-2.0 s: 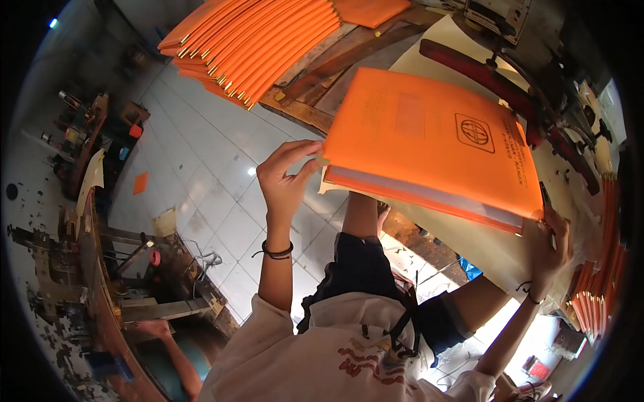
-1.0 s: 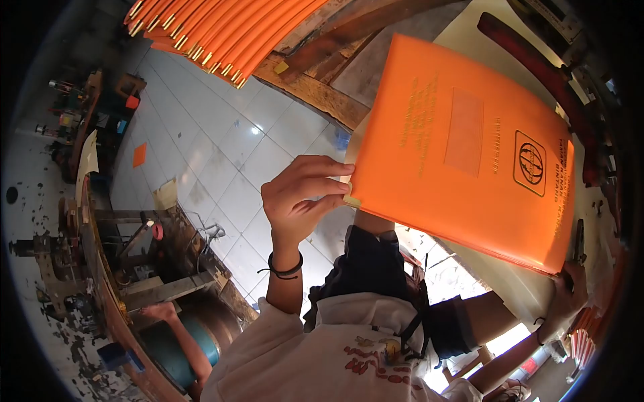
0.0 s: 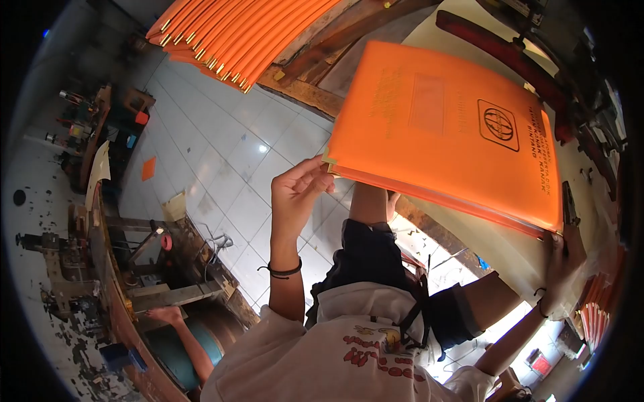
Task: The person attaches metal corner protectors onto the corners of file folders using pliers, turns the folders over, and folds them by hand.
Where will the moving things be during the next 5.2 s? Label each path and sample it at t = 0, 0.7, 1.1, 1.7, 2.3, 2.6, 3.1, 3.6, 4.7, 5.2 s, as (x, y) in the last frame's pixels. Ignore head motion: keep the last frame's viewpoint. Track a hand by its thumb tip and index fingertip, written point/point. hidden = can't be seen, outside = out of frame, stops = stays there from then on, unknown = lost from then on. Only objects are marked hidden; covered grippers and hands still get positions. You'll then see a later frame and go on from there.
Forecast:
orange file folder with gold corners: (450, 133) (469, 135) (471, 139) (475, 140) (485, 145) (493, 147) (484, 144) (469, 138) (484, 140) (484, 139)
left hand: (329, 173)/(330, 154) (323, 169)/(334, 167) (324, 170)/(332, 175) (331, 167)/(340, 175) (326, 168)/(334, 171) (325, 169)/(327, 166) (329, 170)/(320, 147) (332, 165)/(325, 150) (474, 223)/(494, 162) (489, 231)/(514, 157)
right hand: (557, 232)/(561, 227) (551, 233)/(557, 232) (550, 233)/(558, 230) (549, 234)/(558, 231) (548, 236)/(558, 231) (551, 235)/(562, 225) (547, 239)/(565, 221) (544, 235)/(559, 226) (545, 242)/(558, 229) (544, 244)/(558, 228)

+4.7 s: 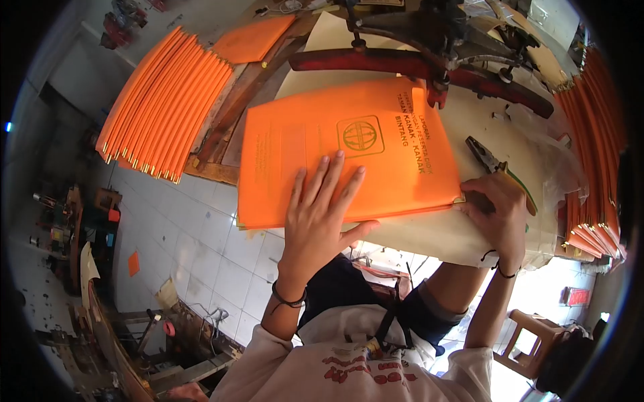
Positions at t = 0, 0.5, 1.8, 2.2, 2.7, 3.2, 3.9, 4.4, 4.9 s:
orange file folder with gold corners: (342, 153) (342, 152) (347, 151) (351, 149) (356, 149) (358, 149) (369, 152) (358, 151) (361, 151)
left hand: (372, 225)/(357, 166) (387, 226)/(376, 151) (386, 225)/(370, 147) (384, 225)/(371, 157) (385, 225)/(371, 169) stops
right hand: (464, 206)/(470, 187) (464, 209)/(470, 187) (471, 201)/(475, 195) (470, 201)/(475, 196) (472, 203)/(477, 198) (474, 205)/(478, 192) (582, 221)/(569, 184) (528, 209)/(513, 215) (485, 207)/(493, 202)

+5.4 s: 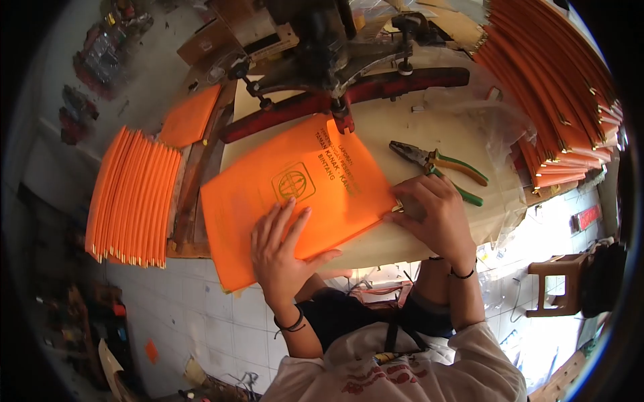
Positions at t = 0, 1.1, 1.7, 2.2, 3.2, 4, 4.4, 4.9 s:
orange file folder with gold corners: (292, 198) (272, 242) (264, 250) (258, 301) (222, 187) (233, 267) (274, 281) (266, 252)
left hand: (337, 250)/(306, 210) (317, 286)/(312, 248) (256, 283)/(259, 261) (230, 326)/(227, 316) (89, 202)/(113, 187) (202, 124)/(191, 150) (266, 146)/(262, 165) (312, 334)/(315, 262)
right hand: (392, 216)/(399, 193) (398, 266)/(399, 233) (396, 271)/(400, 240) (414, 247)/(383, 220) (287, 137)/(283, 118) (327, 334)/(315, 302) (348, 326)/(341, 298) (346, 288)/(347, 282)

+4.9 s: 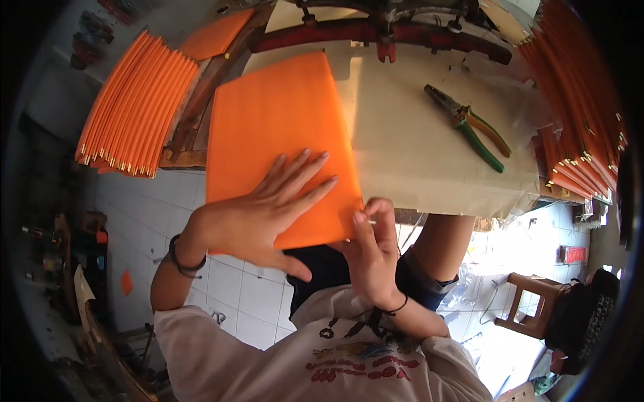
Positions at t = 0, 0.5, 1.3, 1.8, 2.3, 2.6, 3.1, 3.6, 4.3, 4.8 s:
orange file folder with gold corners: (280, 151) (275, 129) (270, 121) (281, 139) (286, 143) (285, 143) (278, 139) (284, 136) stops
pliers with green and yellow handles: (460, 114) (460, 114) (460, 114) (460, 114) (460, 114) (460, 114) (460, 114) (461, 116) (455, 125) (454, 129)
left hand: (309, 263)/(331, 176) (281, 204)/(317, 153) (294, 210)/(315, 166) (330, 225)/(348, 184) (338, 210)/(356, 168) (349, 198)/(361, 153) (353, 206)/(360, 155) (412, 185)/(393, 147) (414, 117)/(411, 97) (412, 128)/(411, 110)
right hand: (357, 214)/(360, 208) (326, 207)/(343, 184) (324, 219)/(329, 201) (360, 221)/(368, 197) (377, 215)/(383, 185) (362, 222)/(386, 176) (347, 244)/(371, 176) (470, 143)/(494, 118) (455, 151)/(481, 123) (469, 148)/(493, 121)

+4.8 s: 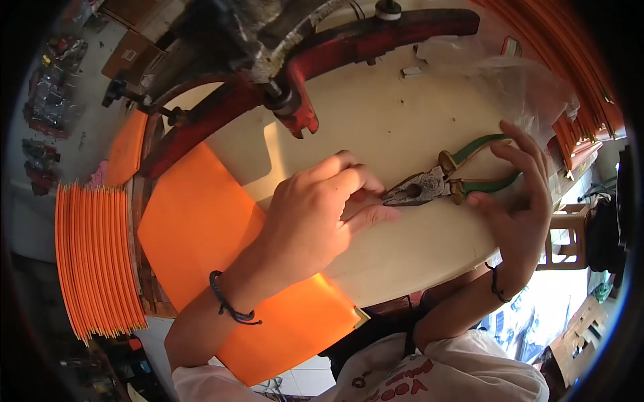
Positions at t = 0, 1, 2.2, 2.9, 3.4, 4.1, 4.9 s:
pliers with green and yellow handles: (443, 182) (443, 185) (443, 187) (443, 192) (443, 199) (438, 191) (441, 186)
left hand: (382, 217)/(373, 189) (387, 202)/(385, 165) (381, 188)/(378, 165) (382, 202)/(377, 182) (387, 228)/(382, 193) (391, 227)/(379, 184) (390, 221)/(379, 180)
right hand: (469, 201)/(497, 149) (490, 205)/(501, 195) (511, 199)/(487, 117) (510, 182)/(475, 120) (509, 198)/(494, 183) (505, 200)/(482, 124) (502, 228)/(503, 121)

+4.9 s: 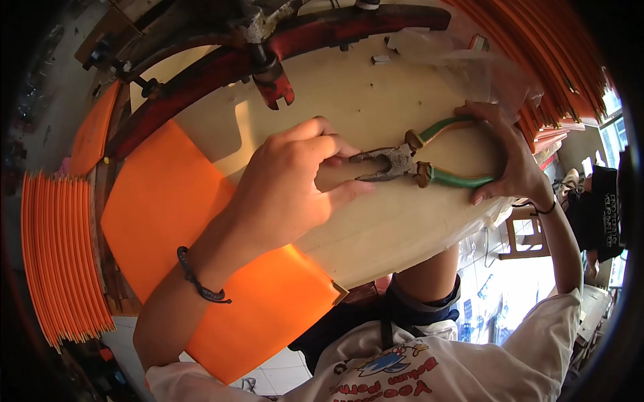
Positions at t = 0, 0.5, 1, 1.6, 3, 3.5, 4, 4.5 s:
left hand: (362, 193)/(350, 153) (359, 188)/(349, 151) (361, 187)/(349, 151) (365, 187)/(349, 148) (364, 181)/(354, 148) (372, 182)/(347, 145) (380, 196)/(327, 172) (379, 196)/(325, 173)

